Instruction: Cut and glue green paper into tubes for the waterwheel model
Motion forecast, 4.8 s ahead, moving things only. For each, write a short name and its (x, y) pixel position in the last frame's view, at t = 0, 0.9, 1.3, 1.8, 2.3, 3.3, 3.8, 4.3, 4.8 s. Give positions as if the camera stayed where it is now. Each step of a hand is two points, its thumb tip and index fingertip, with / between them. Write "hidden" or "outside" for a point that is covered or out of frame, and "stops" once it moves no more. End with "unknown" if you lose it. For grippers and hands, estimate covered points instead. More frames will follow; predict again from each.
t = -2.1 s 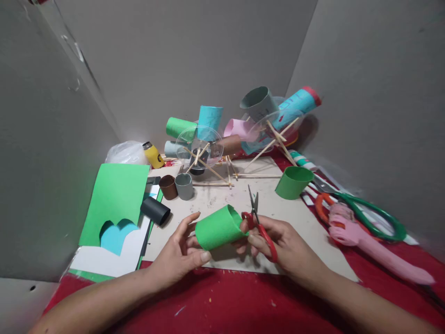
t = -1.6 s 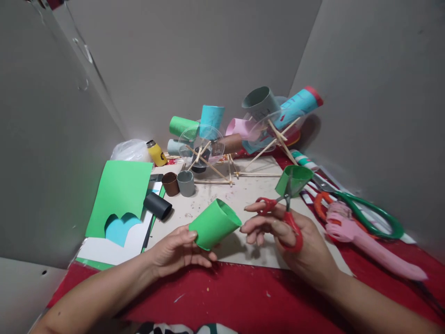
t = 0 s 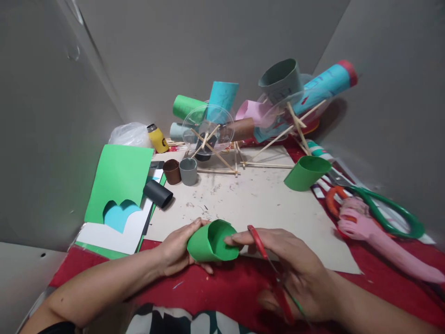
green paper tube: (213, 241) (183, 259) (183, 251) (202, 283) (189, 250) (198, 286) (190, 272) (191, 257) (191, 252)
small red-handled scissors: (275, 273) (236, 245) (231, 245) (234, 237) (235, 235) (236, 237) (234, 238) (234, 241) (230, 247)
left hand: (200, 217)/(217, 231) (193, 215)/(205, 230) (192, 215)/(205, 228) (219, 257)/(240, 294) (192, 218)/(211, 226) (211, 272)/(230, 302) (199, 246)/(210, 266) (192, 223)/(206, 235) (190, 220)/(199, 227)
right hand: (251, 297)/(233, 243) (233, 256)/(236, 256) (237, 255)/(244, 259) (239, 247)/(245, 253) (236, 247)/(240, 252) (241, 250)/(247, 253) (241, 247)/(246, 253) (236, 247)/(248, 257) (241, 260)/(246, 265)

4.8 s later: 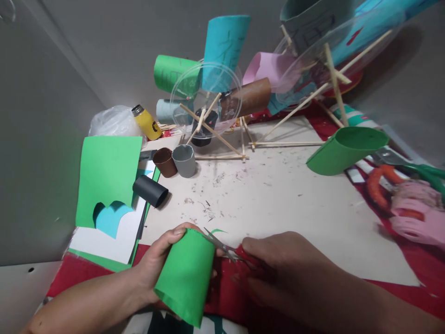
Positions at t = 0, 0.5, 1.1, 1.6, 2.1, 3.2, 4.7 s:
green paper tube: (186, 276) (184, 276) (185, 278) (183, 277) (182, 275) (182, 275) (153, 282)
small red-handled scissors: (236, 255) (234, 258) (232, 259) (231, 259) (232, 259) (235, 260) (242, 267)
left hand: (184, 231)/(197, 237) (180, 231)/(196, 239) (181, 231)/(198, 240) (179, 230)/(196, 238) (179, 229)/(195, 237) (180, 229)/(196, 236) (165, 229)/(196, 240)
right hand: (252, 272)/(257, 280) (251, 274)/(255, 278) (252, 281)/(259, 289) (251, 282)/(263, 290) (249, 278)/(262, 288) (251, 274)/(262, 290) (267, 286)/(272, 295)

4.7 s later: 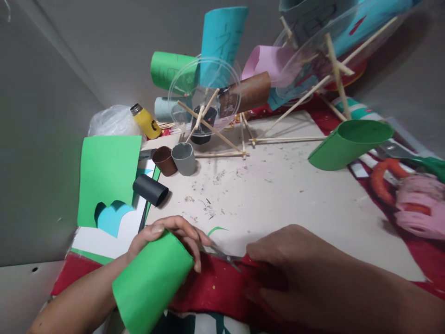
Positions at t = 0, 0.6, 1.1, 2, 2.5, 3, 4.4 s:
green paper tube: (153, 281) (162, 288) (188, 271) (190, 276) (189, 277) (192, 281) (189, 282)
small red-handled scissors: (243, 264) (245, 269) (241, 265) (235, 260) (233, 260) (231, 263) (239, 255)
left hand: (164, 228)/(195, 238) (175, 239)/(203, 252) (185, 222)/(214, 241) (189, 238)/(210, 243) (188, 239)/(207, 241) (191, 245)/(210, 242) (189, 243)/(212, 248)
right hand: (268, 284)/(274, 292) (271, 292)/(289, 292) unknown

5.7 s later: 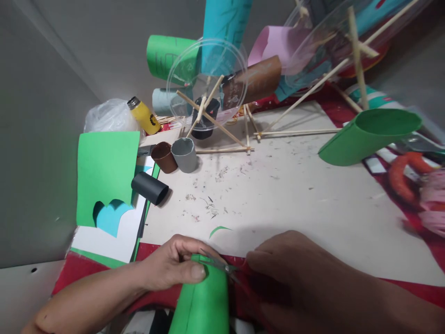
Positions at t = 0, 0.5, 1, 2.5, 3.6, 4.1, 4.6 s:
small red-handled scissors: (239, 275) (239, 277) (241, 274) (241, 279) (245, 281) (245, 282) (240, 268)
left hand: (203, 273)/(228, 267) (206, 280)/(229, 272) (205, 275)/(231, 271) (210, 281)/(234, 273) (212, 287)/(234, 276) (211, 289)/(234, 281) (212, 282)/(233, 284)
right hand: (268, 305)/(279, 305) (270, 306)/(281, 308) (272, 293)/(289, 311) (276, 300)/(285, 320) (279, 297)/(289, 316) (278, 298)/(292, 314) (274, 267)/(274, 287)

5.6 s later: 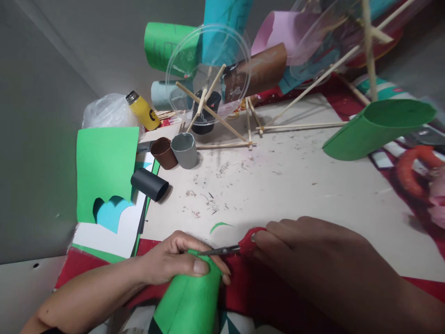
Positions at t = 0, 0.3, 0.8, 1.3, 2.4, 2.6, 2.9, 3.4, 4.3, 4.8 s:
green paper tube: (190, 297) (189, 296) (188, 291) (182, 266) (193, 218) (200, 223) (222, 247) (235, 258) (232, 254) (207, 320)
small red-handled scissors: (241, 248) (241, 261) (248, 236) (255, 215) (246, 197) stops
left hand: (209, 269)/(230, 278) (210, 274)/(231, 278) (201, 251)/(224, 260) (187, 218)/(203, 220) (174, 201)/(200, 209) (177, 203)/(199, 210) (193, 215)/(216, 220) (193, 225)/(230, 234) (202, 282)/(224, 232) (146, 294)/(207, 261)
right hand: (275, 247)/(264, 259) (263, 263)/(267, 280) unknown

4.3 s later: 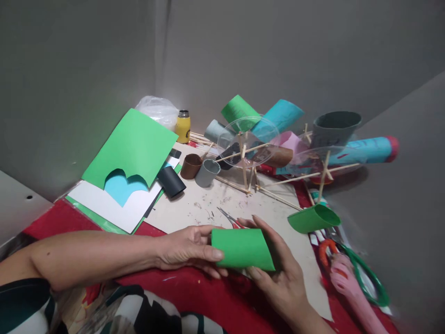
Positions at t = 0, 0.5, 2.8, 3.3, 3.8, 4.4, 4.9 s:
green paper tube: (242, 249) (228, 278) (207, 279) (202, 271) (198, 265) (207, 251) (204, 246)
left hand: (224, 256)/(232, 236) (203, 242)/(223, 247) (213, 228)/(230, 262) unknown
right hand: (246, 263)/(253, 222) (250, 280)/(279, 233) (240, 285)/(253, 241) (236, 281)/(241, 239) (239, 271)/(238, 240) (235, 267)/(231, 235) (232, 268)/(228, 235)

